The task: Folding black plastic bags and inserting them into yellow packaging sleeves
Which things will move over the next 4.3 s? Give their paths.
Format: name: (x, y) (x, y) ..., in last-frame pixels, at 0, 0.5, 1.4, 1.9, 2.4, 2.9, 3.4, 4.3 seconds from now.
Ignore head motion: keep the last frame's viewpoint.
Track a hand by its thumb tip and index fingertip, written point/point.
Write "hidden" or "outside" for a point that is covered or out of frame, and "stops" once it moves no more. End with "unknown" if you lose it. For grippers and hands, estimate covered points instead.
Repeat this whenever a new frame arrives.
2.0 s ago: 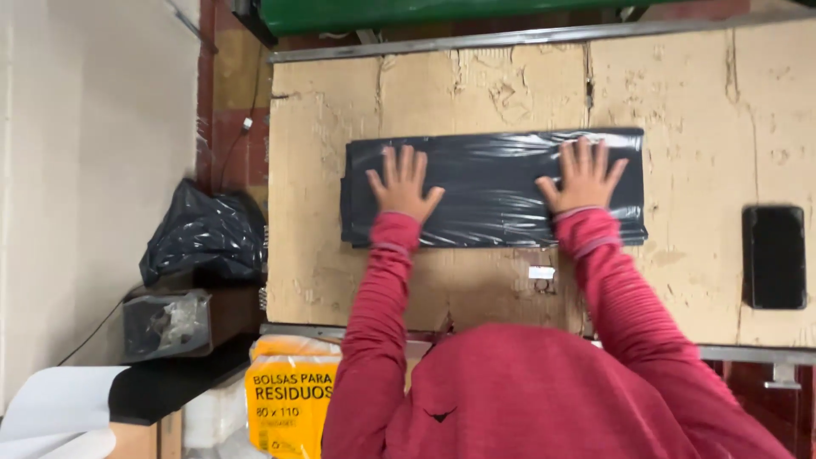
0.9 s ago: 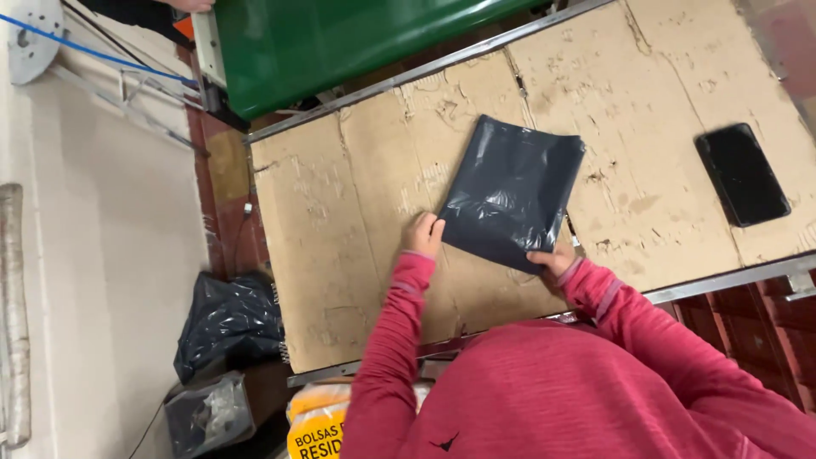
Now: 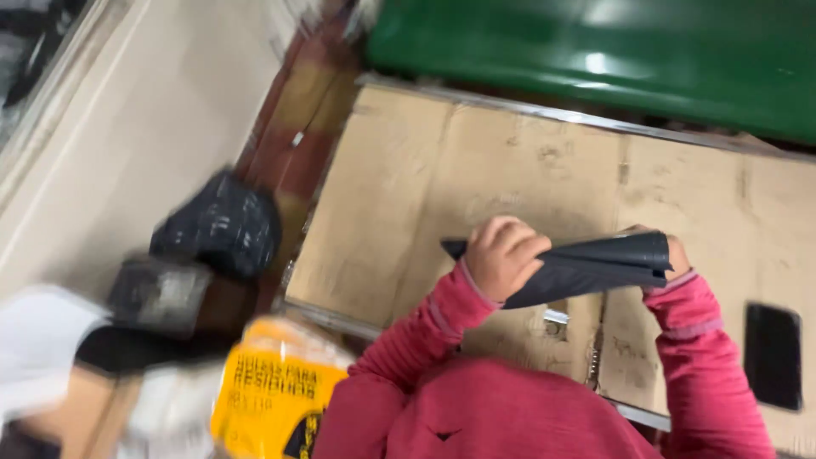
stack of black plastic bags: (567, 265) (496, 250) (503, 253) (539, 309) (539, 289) (499, 260) (469, 259) hidden
yellow printed packaging sleeve: (274, 405) (267, 405) (225, 338) (397, 172) (427, 172) (436, 157) (428, 156) (535, 207)
left hand: (536, 257)/(540, 245) (350, 410)/(346, 406) (240, 335)/(240, 339) (452, 207)/(452, 202) (469, 216)/(462, 204) (413, 240)/(410, 231) (402, 246)/(403, 216) (472, 290)/(487, 284)
right hand: (610, 255)/(636, 224) (539, 251)/(540, 234) (542, 262)/(543, 244) (588, 334)/(587, 326) (584, 316)/(586, 310) (500, 309)/(506, 315) (502, 195)/(506, 203) (559, 308)/(547, 311)

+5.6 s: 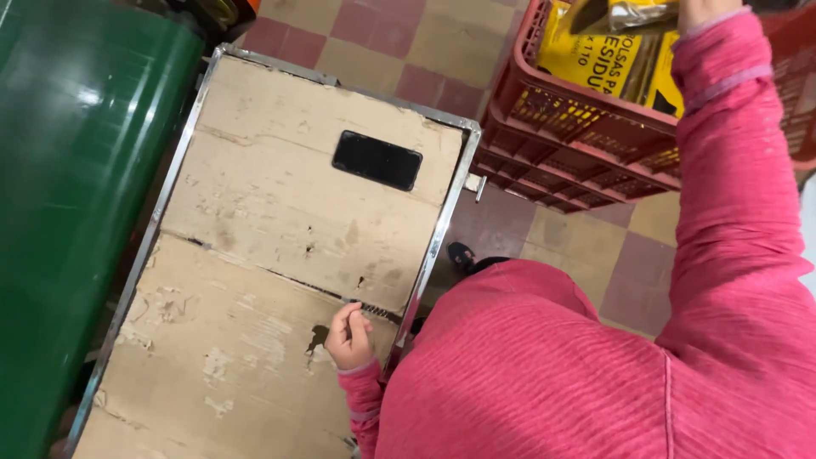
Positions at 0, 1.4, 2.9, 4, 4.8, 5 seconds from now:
left hand: (354, 313)/(359, 306) (268, 448)/(261, 444) (254, 443)/(259, 445) (109, 369)/(138, 355) (125, 374)/(148, 362) (166, 449)/(183, 418)

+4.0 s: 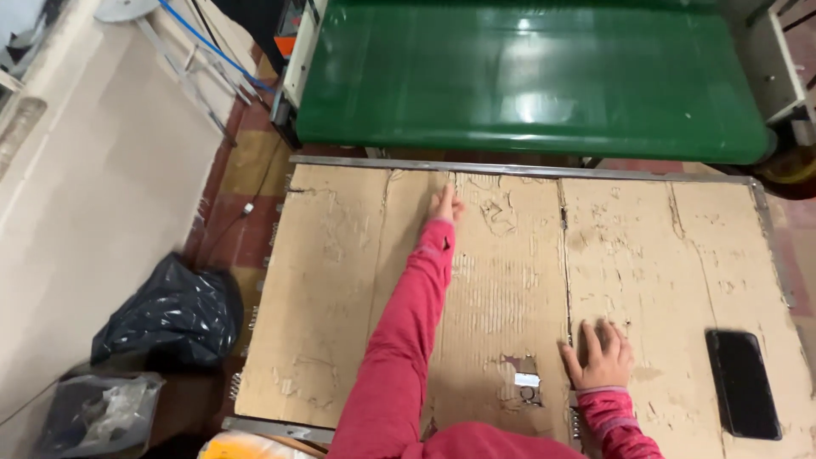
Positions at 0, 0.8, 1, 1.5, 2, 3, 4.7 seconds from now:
stack of black plastic bags: hidden (472, 142) (447, 289) (442, 352) (441, 414) (537, 393) (543, 452)
left hand: (448, 185)/(455, 198) (444, 197)/(446, 206) (416, 264)/(441, 268) (398, 344)/(390, 335) (372, 298)/(380, 277) (396, 404)/(394, 409) outside
right hand: (563, 348)/(586, 325) (599, 299)/(595, 292) (596, 269)/(573, 268) (586, 307)/(586, 300) (584, 346)/(581, 318) (600, 380)/(581, 367) unknown

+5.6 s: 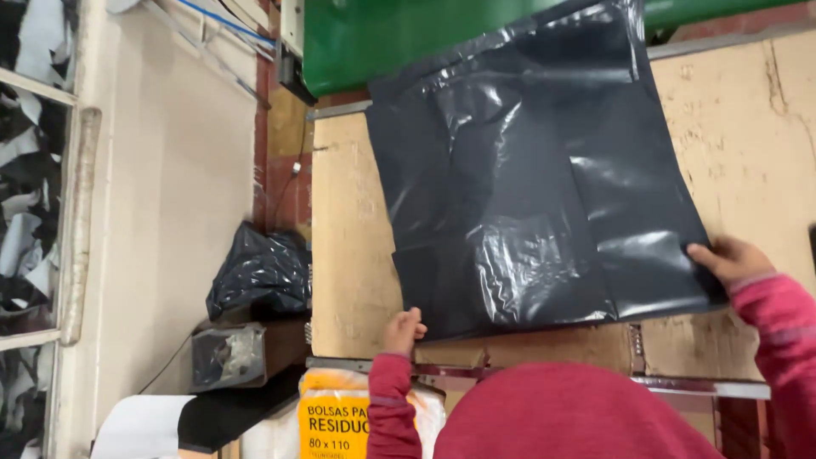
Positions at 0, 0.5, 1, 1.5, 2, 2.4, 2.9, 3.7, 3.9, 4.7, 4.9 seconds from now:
stack of black plastic bags: (535, 185) (539, 203) (548, 197) (525, 194) (543, 228) (531, 235) (539, 232) (546, 224) (547, 218) (553, 217) (552, 227)
left hand: (412, 307)/(417, 320) (390, 272)/(386, 282) (445, 227)/(423, 207) (522, 206)/(509, 171) (374, 141)/(417, 144) (401, 176)/(388, 161) (436, 166)/(427, 135) (412, 280)/(421, 280) (411, 278)/(418, 267) (468, 230)/(442, 197) (454, 290)/(449, 261)
right hand: (689, 246)/(694, 249) (675, 268)/(675, 262) (658, 179)/(681, 159) (612, 67)/(666, 33) (675, 130)/(653, 129) (681, 189)/(653, 158) (624, 142)/(632, 110) (664, 281)/(664, 270) (668, 265)/(664, 259) (603, 195)/(636, 156) (555, 262)/(576, 215)

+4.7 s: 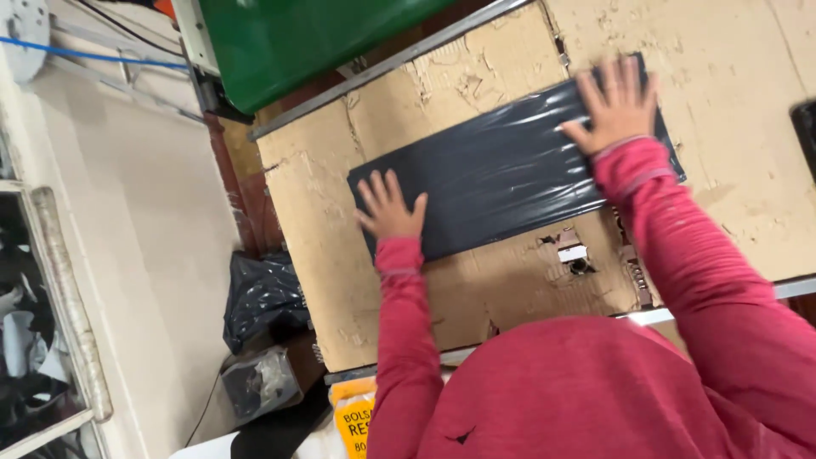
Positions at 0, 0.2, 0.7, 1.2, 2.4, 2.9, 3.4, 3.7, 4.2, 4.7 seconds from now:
stack of black plastic bags: (510, 163) (512, 173) (534, 236) (566, 186) hidden hidden (528, 184) (544, 225) (577, 243) (545, 223)
yellow printed packaging sleeve: (358, 431) (358, 431) (358, 431) (358, 431) (391, 434) (388, 434) (353, 424) (313, 293) (392, 150) (397, 148)
left hand: (430, 201)/(394, 174) (434, 265)/(420, 238) (484, 233)/(492, 242) (487, 204)/(478, 208) (458, 416)/(445, 415) (454, 411)/(439, 413) (353, 428)/(354, 425) (380, 240)/(378, 243) (478, 186)/(451, 183) (417, 235)/(412, 232)
right hand: (554, 124)/(578, 72) (525, 209)/(533, 154) (519, 292)/(509, 287) (576, 259)/(589, 268) unknown

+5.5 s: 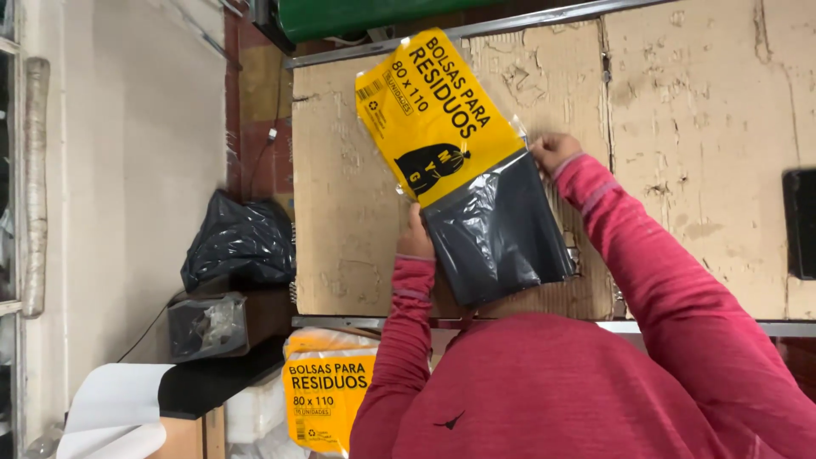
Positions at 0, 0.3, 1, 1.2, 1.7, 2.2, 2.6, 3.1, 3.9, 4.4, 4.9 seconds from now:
stack of black plastic bags: (491, 223) (501, 242) hidden hidden hidden hidden hidden hidden hidden hidden hidden
yellow printed packaging sleeve: (436, 121) (463, 137) (550, 150) (551, 167) (772, 279) hidden hidden hidden hidden hidden hidden
stack of black plastic bags: hidden hidden hidden hidden hidden hidden outside outside (503, 182) (524, 136) (518, 153)
left hand: (423, 227)/(417, 201) (431, 240)/(427, 215) (495, 253)/(506, 239) (534, 277)/(547, 274) (525, 280)/(532, 275) (486, 188)/(489, 189) (486, 113)/(478, 106) (439, 51)/(451, 67) (324, 237)/(313, 253) (391, 232)/(376, 246) (392, 285)/(386, 298)
right hand: (534, 148)/(530, 155) (553, 193)/(556, 200) (647, 229)/(638, 248) (569, 250)/(537, 270) (782, 317)/(752, 299) unknown

